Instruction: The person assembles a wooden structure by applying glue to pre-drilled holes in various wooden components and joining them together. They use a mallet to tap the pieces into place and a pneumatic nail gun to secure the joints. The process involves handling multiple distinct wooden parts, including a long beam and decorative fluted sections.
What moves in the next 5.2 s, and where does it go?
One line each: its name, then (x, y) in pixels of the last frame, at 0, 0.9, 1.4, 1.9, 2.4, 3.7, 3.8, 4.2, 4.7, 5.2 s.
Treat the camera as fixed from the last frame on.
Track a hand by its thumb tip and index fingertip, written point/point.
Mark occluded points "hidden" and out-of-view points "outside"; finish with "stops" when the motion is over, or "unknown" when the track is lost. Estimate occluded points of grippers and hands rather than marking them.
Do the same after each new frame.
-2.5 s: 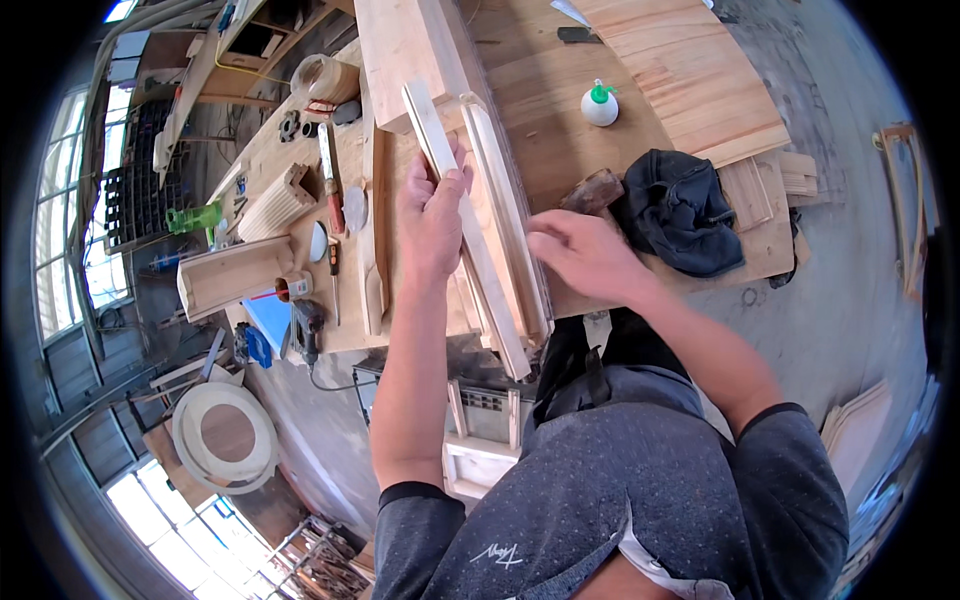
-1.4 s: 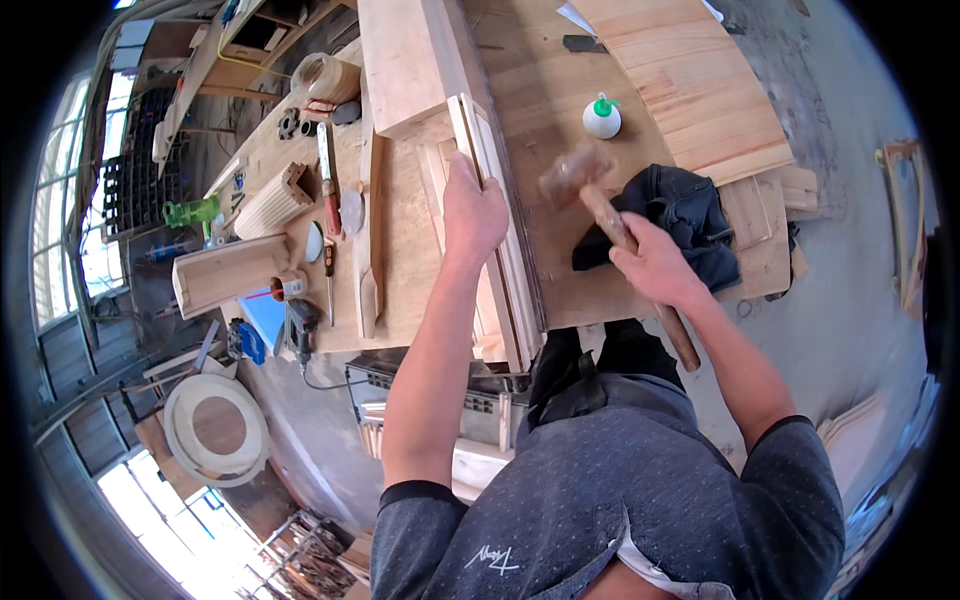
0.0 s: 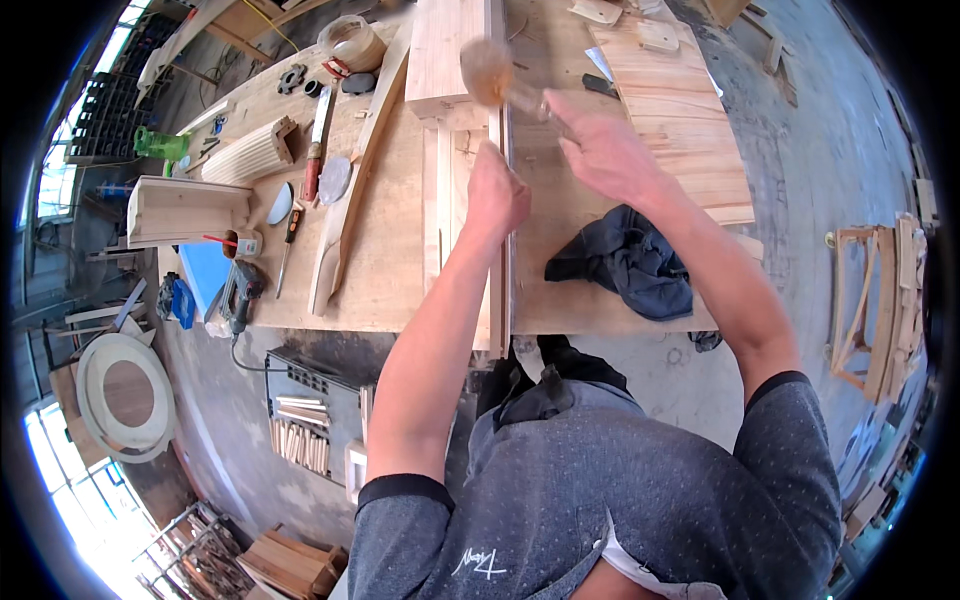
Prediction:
narrow wooden side panel: (499, 240) (499, 257) (498, 207) (500, 203) (496, 230) (500, 221) (498, 212) (496, 219) (510, 213) (516, 207)
wooden-handled mallet: (499, 79) (557, 182) (510, 322) (521, 321) (492, 337) (501, 86) (541, 115) (568, 236) (576, 237) (576, 237)
left hand: (505, 170)/(498, 163) (520, 236)/(492, 233) (517, 230)/(487, 238) (514, 234)/(484, 239) (513, 230)/(482, 240) (514, 240)/(491, 242) (513, 243)/(488, 246) (411, 296)/(406, 294) (502, 368)/(478, 359) (495, 359)/(502, 358)
right hand: (568, 141)/(554, 91) (606, 271)/(604, 222) (592, 357)/(559, 315) (587, 366)/(570, 321) (574, 363)/(553, 328) (552, 140)/(548, 105) (571, 182)/(566, 150) (590, 280)/(595, 251) (485, 253)/(500, 237) (500, 252)/(523, 252)

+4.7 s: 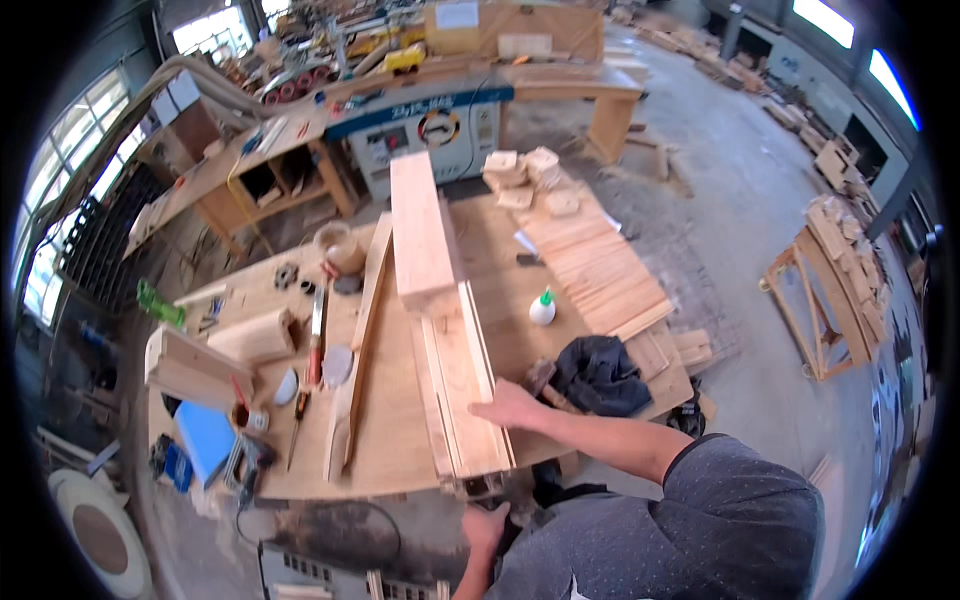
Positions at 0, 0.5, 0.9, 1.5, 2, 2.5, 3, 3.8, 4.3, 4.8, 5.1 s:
narrow wooden side panel: (486, 372) (488, 369) (492, 369) (488, 370) (483, 367) (522, 357) (465, 258) (234, 255) (238, 263) stops
hollow wooden corner assembly: (465, 382) (453, 388) (453, 395) (451, 399) (451, 398) (481, 383) (399, 273) (222, 269) stops
left hand: (508, 505)/(484, 505) (499, 502)/(505, 501) (505, 506)/(487, 500) (489, 501)/(491, 500) (473, 500)/(492, 494) (470, 507)/(499, 501) (441, 523)/(453, 523) (397, 584)/(406, 585) (372, 562)/(378, 562) stops
right hand: (474, 405)/(482, 393) (484, 403)/(502, 402) (485, 398)/(505, 399) (485, 392)/(491, 387) (483, 384)/(487, 382) (519, 372)/(514, 369) (454, 275)/(445, 265) (244, 275)/(255, 274) (250, 283)/(265, 282) (271, 344)/(272, 307) (286, 336)/(285, 298)

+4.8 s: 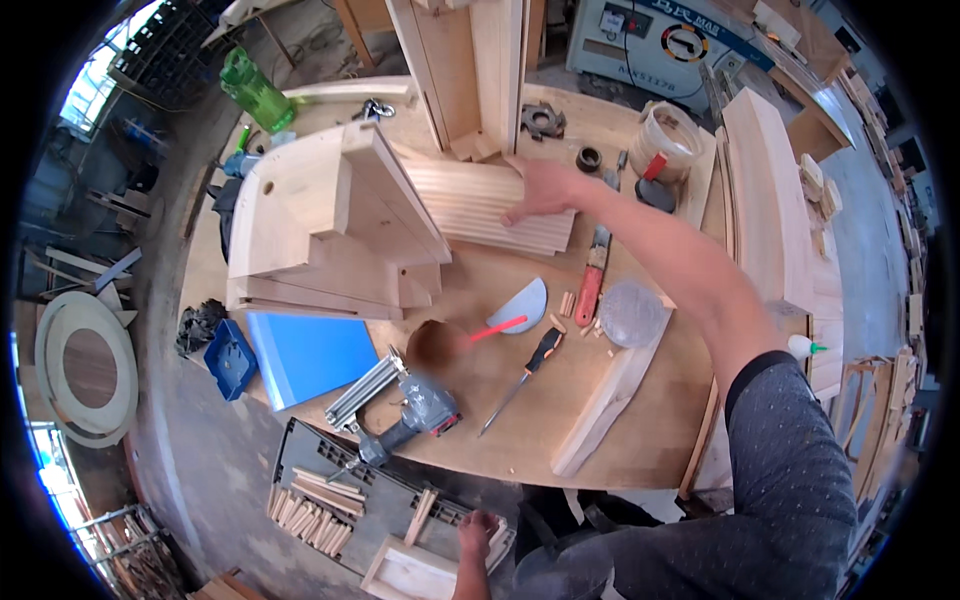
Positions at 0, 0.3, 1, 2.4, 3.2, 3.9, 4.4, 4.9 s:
fluted wooden corner section: (487, 204) (529, 219) (846, 455) (749, 441) (674, 508) stops
small wooden end block with three holes: (811, 217) (811, 217) (811, 217) (811, 217) (799, 210) (800, 254) stops
small wooden end block with three holes: (830, 246) (830, 246) (830, 246) (830, 246) (830, 246) (830, 246) (822, 247) (821, 295)
left hand: (479, 512)/(484, 513) (486, 514)/(491, 514) (774, 469)/(749, 426) (737, 466)/(715, 437) (721, 467)/(704, 479) (726, 467)/(703, 477) (722, 466)/(703, 478) (717, 470)/(690, 478)
right hand: (510, 226)/(514, 160) (569, 234)/(568, 165) (802, 449)/(838, 371) (822, 353)/(820, 344) (789, 222)/(797, 206) (812, 239)/(797, 231) (807, 244)/(816, 235) (833, 290)/(813, 294)

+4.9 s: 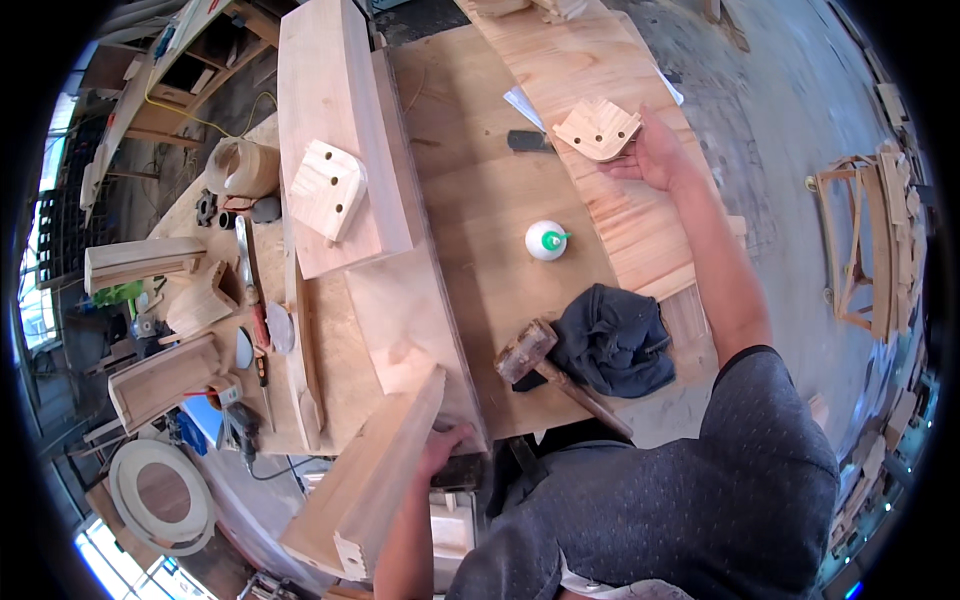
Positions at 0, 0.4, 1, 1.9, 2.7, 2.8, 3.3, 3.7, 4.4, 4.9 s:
white glue bottle with green nozzle: (546, 240) (546, 240) (604, 223) (685, 150) (676, 153) (675, 154) (673, 152) (669, 152) (648, 154) (640, 147)
fluted wooden corner section: (372, 480) (363, 467) (371, 438) (365, 463) (367, 466) stops
right hand: (633, 107)/(605, 129) (567, 255)/(582, 217) (605, 254)/(620, 202) (682, 154)/(695, 132) (673, 149)/(682, 137) (673, 150)/(682, 138) (673, 149)/(680, 134) (668, 149)/(677, 130) (647, 155)/(655, 136) (637, 146)/(647, 126)

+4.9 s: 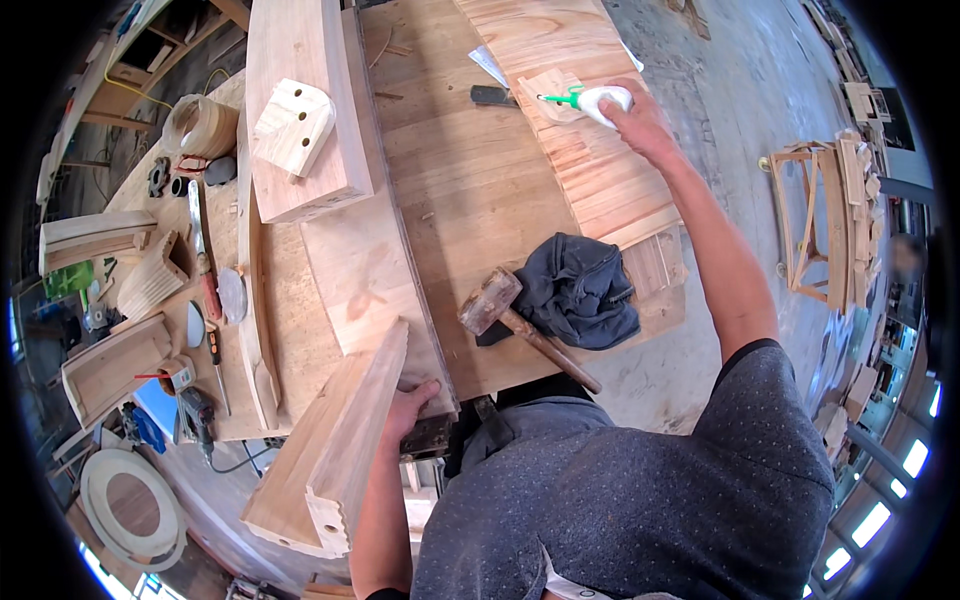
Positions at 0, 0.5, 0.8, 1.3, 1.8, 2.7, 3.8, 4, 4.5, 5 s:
white glue bottle with green nozzle: (602, 103) (591, 94) (597, 100) (443, 52) (389, 47) (353, 40) (359, 75) (352, 77) (436, 101) (492, 462)
fluted wooden corner section: (336, 442) (338, 442) (342, 442) (368, 436) (387, 430) (391, 424) (392, 423) (391, 422) (386, 421) (394, 367)
left hand: (439, 386)/(424, 401) (440, 386)/(422, 394) (441, 385)/(423, 394) (444, 383)/(427, 388) (443, 386)/(409, 355) (440, 388)/(399, 340) (445, 391)/(403, 348) (445, 392)/(403, 349) (449, 396)/(407, 354) (422, 398)/(376, 369)
right hand: (599, 103)/(608, 86) (589, 95)/(599, 76) (594, 99)/(602, 86) (441, 53)/(447, 29) (376, 48)/(389, 24) (338, 43)/(362, 16) (343, 75)/(364, 47) (337, 81)/(356, 49) (436, 97)/(438, 67) (520, 573)/(437, 265)

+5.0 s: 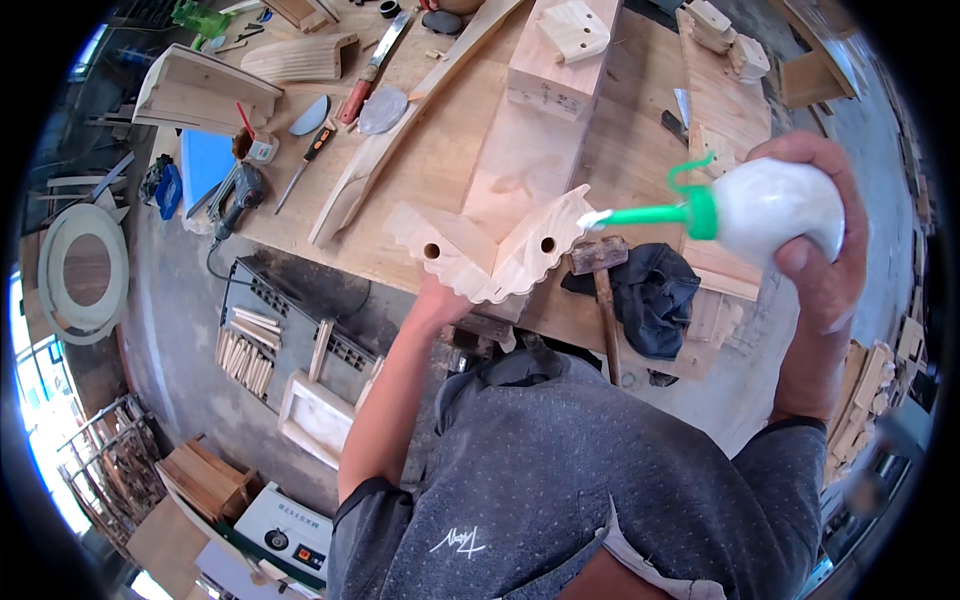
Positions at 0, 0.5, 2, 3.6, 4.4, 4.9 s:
white glue bottle with green nozzle: (765, 210) (738, 248) (622, 277) (632, 181) (629, 209) (629, 209)
fluted wooden corner section: (487, 258) (491, 249) (483, 237) (469, 254) stops
left hand: (499, 295)/(468, 251) (538, 281)/(371, 174) (543, 268)/(441, 170) unknown
right hand: (790, 253)/(768, 134) (733, 281)/(755, 182) (626, 290)/(652, 187) (626, 193)/(645, 172) unknown

